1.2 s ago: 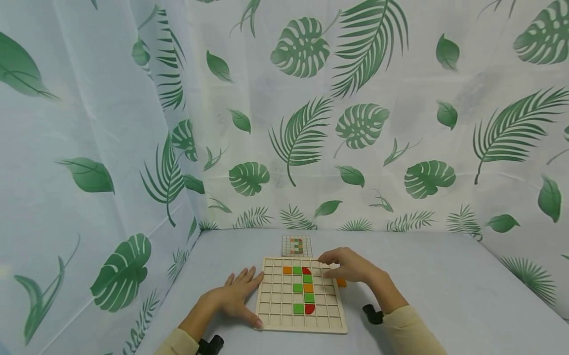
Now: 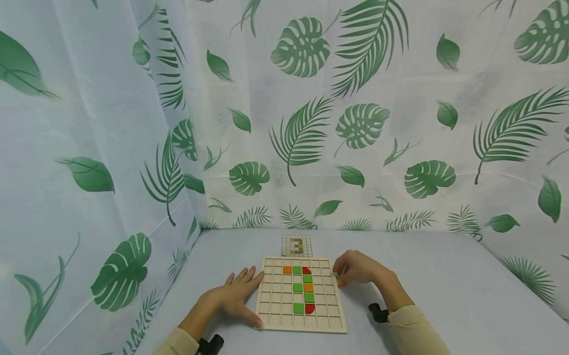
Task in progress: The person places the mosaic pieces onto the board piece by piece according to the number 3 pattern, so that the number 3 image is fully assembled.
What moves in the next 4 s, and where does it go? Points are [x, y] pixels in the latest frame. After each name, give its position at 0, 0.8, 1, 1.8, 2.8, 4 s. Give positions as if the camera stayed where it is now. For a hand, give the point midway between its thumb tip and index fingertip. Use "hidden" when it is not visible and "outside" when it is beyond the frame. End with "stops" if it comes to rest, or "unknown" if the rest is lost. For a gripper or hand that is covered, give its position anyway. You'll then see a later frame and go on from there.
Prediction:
orange square mosaic tile: [341, 283] [340, 283] [340, 282] [315, 271] [290, 283] [287, 304]
right hand: [346, 279] [349, 283] [349, 280] [321, 269] [297, 281] [293, 300]

